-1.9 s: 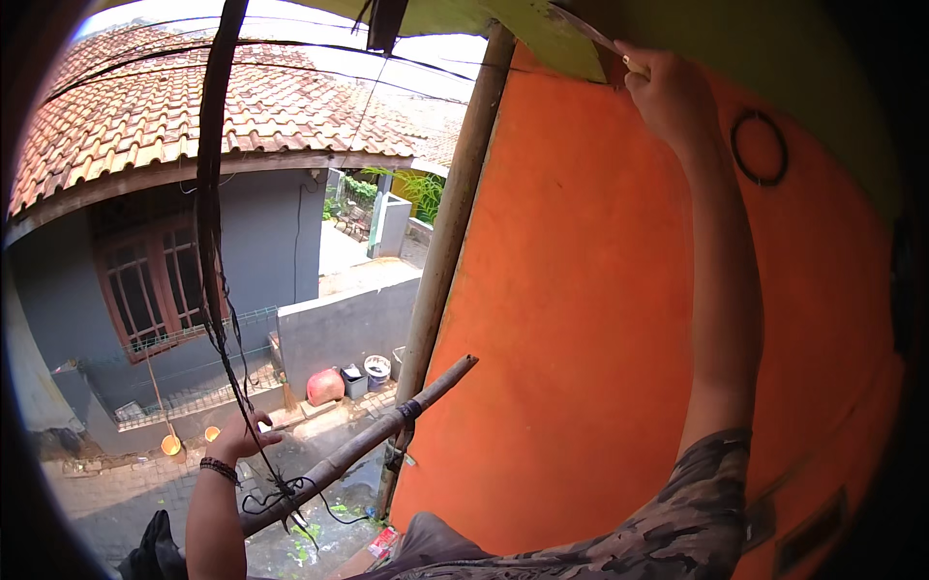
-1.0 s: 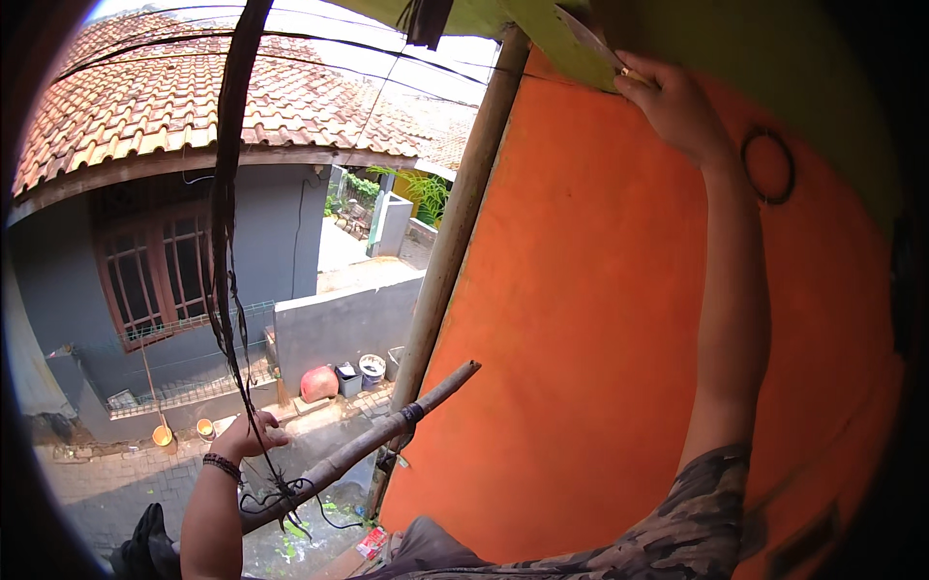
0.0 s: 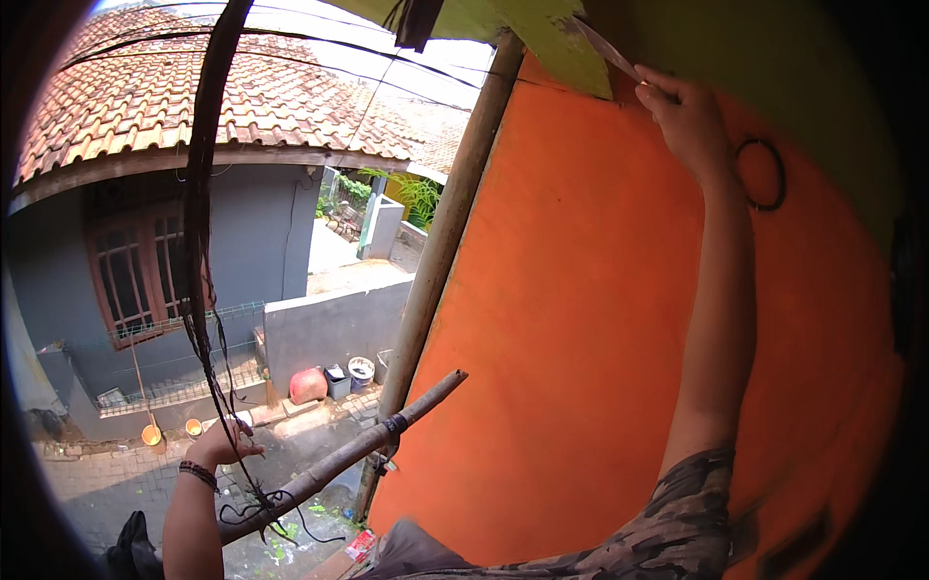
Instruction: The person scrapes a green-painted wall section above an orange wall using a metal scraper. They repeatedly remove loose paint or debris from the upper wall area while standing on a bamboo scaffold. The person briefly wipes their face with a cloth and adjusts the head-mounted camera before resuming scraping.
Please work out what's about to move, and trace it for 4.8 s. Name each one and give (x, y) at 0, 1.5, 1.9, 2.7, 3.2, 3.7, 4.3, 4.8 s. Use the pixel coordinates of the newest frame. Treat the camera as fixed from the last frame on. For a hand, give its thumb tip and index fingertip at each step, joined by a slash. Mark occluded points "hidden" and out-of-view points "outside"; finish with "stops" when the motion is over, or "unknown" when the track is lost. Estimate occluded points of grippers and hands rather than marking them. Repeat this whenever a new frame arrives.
metal scraper with wooden handle: (620, 61) (552, 46) (572, 60) (542, 49) (597, 55) (575, 47) (597, 52) (622, 75)
right hand: (645, 88)/(639, 75) (576, 61)/(576, 50) (587, 72)/(585, 61) (560, 59)/(556, 44) (616, 76)/(610, 61) (601, 69)/(598, 58) (613, 67)/(608, 56) (645, 94)/(645, 85)

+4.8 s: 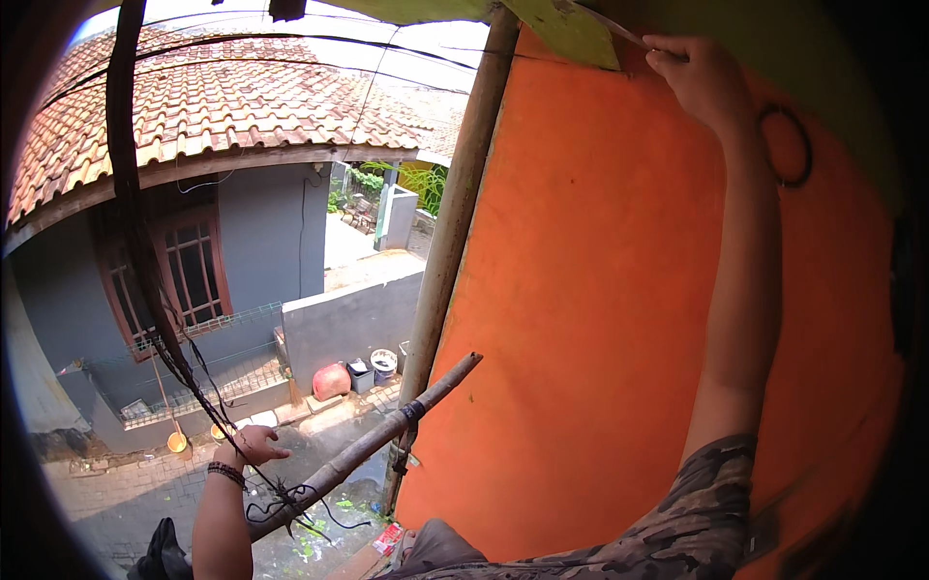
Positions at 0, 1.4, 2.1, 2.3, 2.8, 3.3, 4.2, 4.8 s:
metal scraper with wooden handle: (621, 32) (583, 23) (417, 256) (351, 357) (335, 367) (274, 389) (234, 370) (255, 373)
left hand: (287, 456)/(272, 438) (282, 454)/(265, 437) (283, 458)/(268, 440) (284, 432)/(277, 425) (286, 421)/(272, 424) (280, 398)/(291, 410) (236, 387)/(236, 402) (256, 396)/(253, 408)
right hand: (649, 49)/(647, 42) (605, 38)/(597, 30) (438, 255)/(442, 240) (360, 373)/(365, 357) (335, 388)/(344, 368) (276, 428)/(286, 400) (269, 458)/(267, 446) (268, 446)/(273, 442)

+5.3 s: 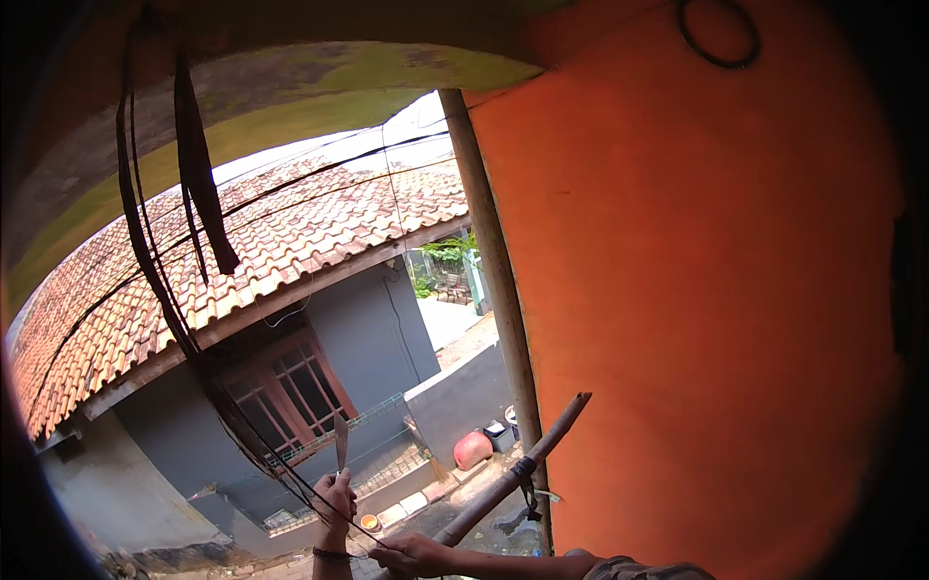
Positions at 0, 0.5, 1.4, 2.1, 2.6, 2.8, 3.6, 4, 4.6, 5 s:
metal scraper with wooden handle: (341, 452) (132, 487) (371, 14) (377, 5) (452, 7) (460, 6) (457, 5) (429, 196) (435, 80) (463, 83)
left hand: (341, 475)/(344, 486) (171, 559)/(183, 548) outside/(342, 23) outside/(373, 9) (439, 17)/(410, 17) (445, 18)/(417, 14) (442, 13)/(421, 10) (410, 215)/(394, 221) (424, 94)/(397, 98) (434, 104)/(423, 105)

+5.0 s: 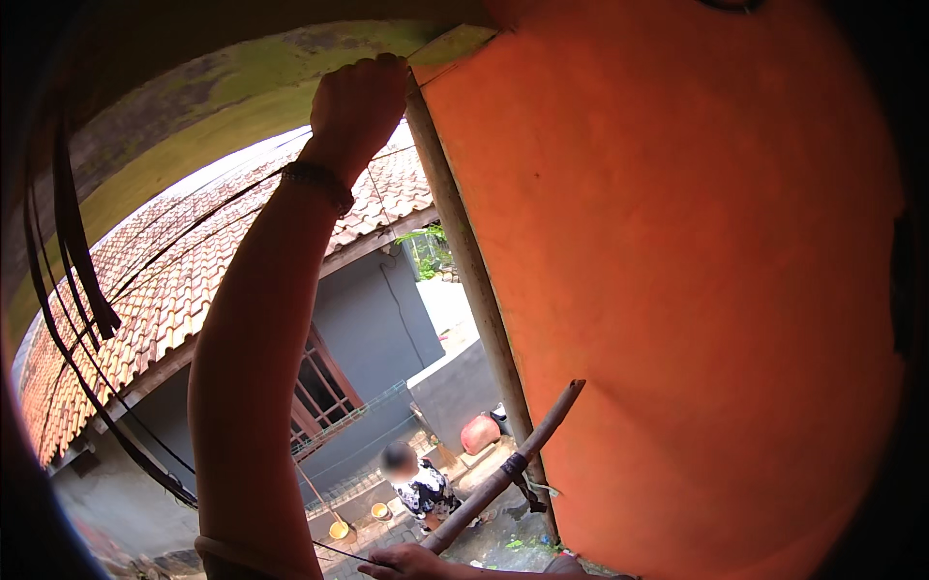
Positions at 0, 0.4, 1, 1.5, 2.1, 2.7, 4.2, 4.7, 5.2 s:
metal scraper with wooden handle: (421, 48) (413, 57) (411, 66) (414, 64) (441, 54) (422, 60) (465, 260) (508, 42) (505, 34)
left hand: (389, 73)/(380, 77) (394, 73)/(379, 81) (388, 91)/(377, 95) (387, 88)/(381, 93) (414, 73)/(411, 78) (396, 88)/(389, 94) (518, 373)/(487, 340) outside/(413, 577) (409, 490)/(397, 496)
right hand: (367, 573)/(376, 569) (362, 573)/(372, 570) (359, 564)/(371, 563) (364, 565)/(377, 564) (358, 563)/(373, 564) (365, 568)/(378, 568) (494, 283)/(486, 280) (523, 41)/(537, 47) (526, 17)/(548, 22)

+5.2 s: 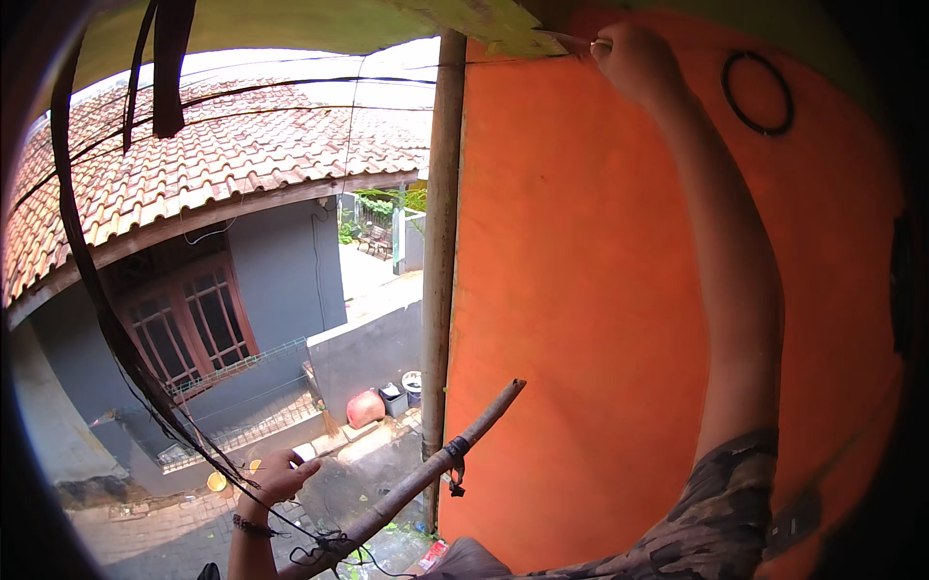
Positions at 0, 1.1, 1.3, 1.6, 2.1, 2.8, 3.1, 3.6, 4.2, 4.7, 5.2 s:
metal scraper with wooden handle: (573, 42) (534, 47) (535, 48) (538, 40) (526, 23) (515, 30) (515, 34) (543, 33) (542, 53) (544, 45) (523, 39)
left hand: (317, 469)/(300, 473) (407, 526)/(390, 513) (409, 520)/(392, 510) (406, 520)/(389, 512) (412, 519)/(395, 508) (405, 516)/(389, 504) (405, 521)/(391, 509) (398, 528)/(384, 511) (427, 498)/(412, 470) (429, 508)/(424, 496) (428, 506)/(417, 499)
right hand: (602, 39)/(617, 53) (561, 54)/(567, 57) (561, 50)/(564, 48) (568, 51)/(567, 43) (549, 35)/(558, 30) (540, 39)/(543, 39) (529, 43)/(537, 47) (563, 38)/(564, 39) (559, 68)/(565, 81) (561, 46)/(560, 44) (541, 46)/(549, 48)

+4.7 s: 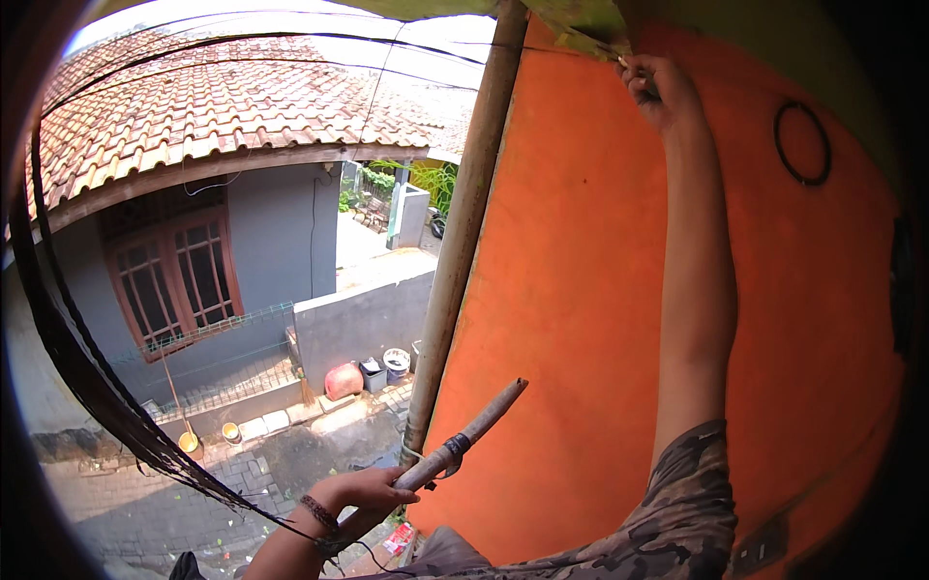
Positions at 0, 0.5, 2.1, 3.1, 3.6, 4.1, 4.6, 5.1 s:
metal scraper with wooden handle: (610, 51) (592, 41) (585, 43) (608, 55) (611, 58) (644, 67) (630, 62) (619, 64)
left hand: (421, 501)/(415, 487) (420, 499)/(407, 490) (419, 494)/(408, 482) (410, 498)/(399, 485) (406, 500)/(396, 488) (405, 496)/(399, 483) stops
right hand: (627, 56)/(625, 54) (608, 51)/(616, 56) (591, 51)/(591, 53) (618, 61)/(621, 64) (625, 55)/(622, 57) (672, 65)/(667, 70) (660, 64)/(653, 67) (642, 62)/(637, 67)

